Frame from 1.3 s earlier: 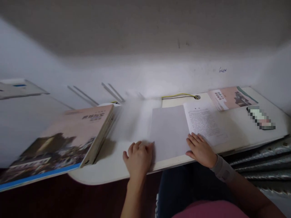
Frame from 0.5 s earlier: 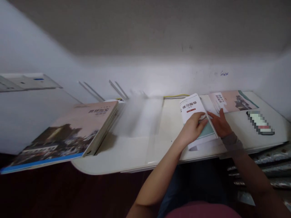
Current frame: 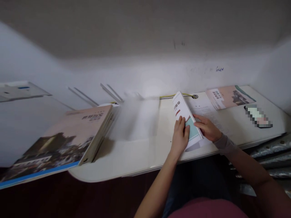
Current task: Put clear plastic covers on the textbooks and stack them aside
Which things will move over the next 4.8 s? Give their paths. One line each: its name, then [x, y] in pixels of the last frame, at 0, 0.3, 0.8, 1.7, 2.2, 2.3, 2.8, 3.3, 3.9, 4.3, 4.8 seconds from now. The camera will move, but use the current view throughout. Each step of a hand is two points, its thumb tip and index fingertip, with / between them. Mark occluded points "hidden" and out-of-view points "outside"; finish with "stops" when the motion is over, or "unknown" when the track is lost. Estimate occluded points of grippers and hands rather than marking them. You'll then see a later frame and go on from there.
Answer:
white and green calligraphy textbook: [191, 123] [200, 118] [200, 128] [199, 128] [200, 126] [200, 126] [201, 125] [199, 125] [196, 124] [192, 125] [191, 126]
clear plastic book cover: [166, 139] [166, 139] [166, 139] [166, 139] [166, 139] [166, 139] [166, 139] [166, 139] [161, 133] [152, 135] [148, 136]
left hand: [189, 126]/[186, 117] [191, 134]/[185, 123] [186, 141]/[180, 131] [193, 155]/[185, 133] [196, 151]/[188, 131] [195, 141]/[190, 130] [207, 135]/[203, 142] [200, 133]/[197, 143] [160, 152]/[153, 139] [157, 153]/[148, 140] [167, 153]/[158, 138]
right hand: [193, 126]/[189, 116] [211, 117]/[207, 111] [218, 128]/[214, 123] [219, 128]/[218, 121] [226, 126]/[220, 118] [223, 126]/[218, 117] [209, 133]/[206, 121] [205, 140]/[203, 124] [179, 145]/[174, 134] [167, 148]/[164, 136] [166, 148]/[159, 140]

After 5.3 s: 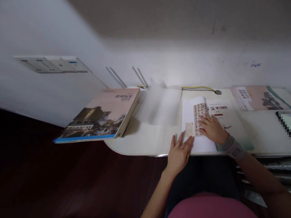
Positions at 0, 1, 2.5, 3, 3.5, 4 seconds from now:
left hand: [189, 148]/[194, 138] [188, 148]/[195, 140] [192, 148]/[193, 141] [192, 148]/[193, 141] [191, 148]/[193, 140] [187, 145]/[186, 139]
right hand: [200, 128]/[198, 122] [210, 148]/[208, 129] [195, 113]/[189, 112] [194, 108]/[184, 104] [192, 106]/[184, 103] [210, 132]/[210, 118]

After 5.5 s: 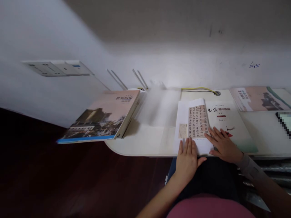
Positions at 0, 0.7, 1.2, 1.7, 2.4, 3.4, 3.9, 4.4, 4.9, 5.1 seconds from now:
white and green calligraphy textbook: [210, 126] [208, 126] [207, 126] [206, 126] [204, 126] [203, 127] stops
clear plastic book cover: [180, 128] [178, 127] [177, 127] [175, 127] [176, 126] [175, 127] [175, 127] [174, 129] stops
left hand: [205, 159]/[195, 142] [169, 142]/[161, 133] [171, 143]/[164, 134] [171, 143]/[164, 135] [171, 143]/[165, 134] [168, 144]/[158, 132] [165, 143]/[157, 132] [163, 143]/[155, 132] [160, 140]/[151, 130] [158, 139]/[150, 131]
right hand: [209, 150]/[205, 135] [197, 131]/[197, 117] [194, 138]/[191, 127] [192, 148]/[186, 132] [189, 152]/[183, 132] [195, 134]/[196, 119] [197, 148]/[189, 135] [197, 150]/[188, 136] [193, 152]/[186, 137] [191, 160]/[183, 145]

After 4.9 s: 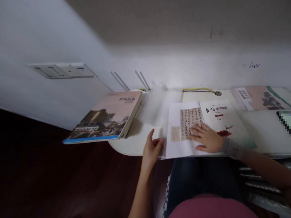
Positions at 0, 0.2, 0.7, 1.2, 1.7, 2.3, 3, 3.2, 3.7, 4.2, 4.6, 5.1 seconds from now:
white and green calligraphy textbook: [203, 127] [204, 126] [215, 123] [224, 123] [225, 125] [207, 127] [215, 131] [218, 130] [219, 130] [221, 132] stops
clear plastic book cover: [176, 129] [176, 128] [195, 120] [223, 122] [225, 125] [208, 128] [215, 131] [218, 130] [221, 128] stops
left hand: [164, 139]/[154, 130] [162, 138]/[153, 130] [192, 124]/[184, 108] [214, 114]/[207, 108] [227, 123]/[216, 112] [224, 131]/[213, 122] [241, 140]/[236, 126] [216, 122]/[213, 112] [195, 115]/[192, 111] [192, 115]/[188, 103] [195, 112]/[193, 106] [196, 111]/[193, 108]
right hand: [195, 150]/[188, 136] [194, 158]/[186, 144] [213, 128]/[209, 115] [252, 121]/[239, 114] unknown

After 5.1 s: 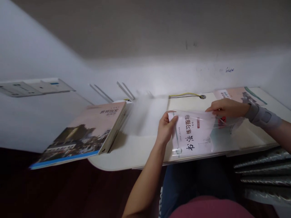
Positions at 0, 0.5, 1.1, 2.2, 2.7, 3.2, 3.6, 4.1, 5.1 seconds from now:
white and green calligraphy textbook: [203, 134] [202, 133] [201, 132] [200, 135] [202, 133] [200, 134] [198, 133] [197, 133] [197, 135]
clear plastic book cover: [204, 132] [202, 131] [201, 131] [201, 134] [202, 132] [200, 133] [198, 132] [197, 132] [197, 135]
left hand: [178, 117]/[175, 115] [176, 114]/[172, 111] [176, 113]/[173, 109] [189, 123]/[184, 114] [182, 130]/[177, 123] [185, 133]/[177, 123] [187, 134]/[180, 124] [197, 135]/[195, 124] [184, 123]/[177, 117]
right hand: [214, 114]/[207, 115] [225, 108]/[227, 108] [219, 112]/[214, 110] [221, 115]/[221, 117] [223, 119]/[226, 121] [215, 119]/[212, 111] [212, 125]/[211, 116] [194, 135]/[192, 123] [208, 119]/[207, 112]

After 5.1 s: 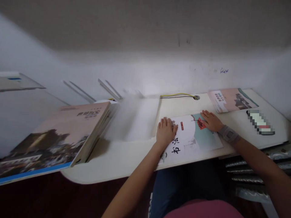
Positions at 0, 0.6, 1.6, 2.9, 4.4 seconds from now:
left hand: [176, 126]/[169, 119] [166, 119]/[162, 110] [165, 118]/[162, 115] [183, 113]/[180, 114] [163, 128]/[161, 133]
right hand: [202, 121]/[201, 114] [198, 117]/[196, 112] [205, 111]/[206, 114] [183, 123]/[182, 116] [201, 119]/[199, 111]

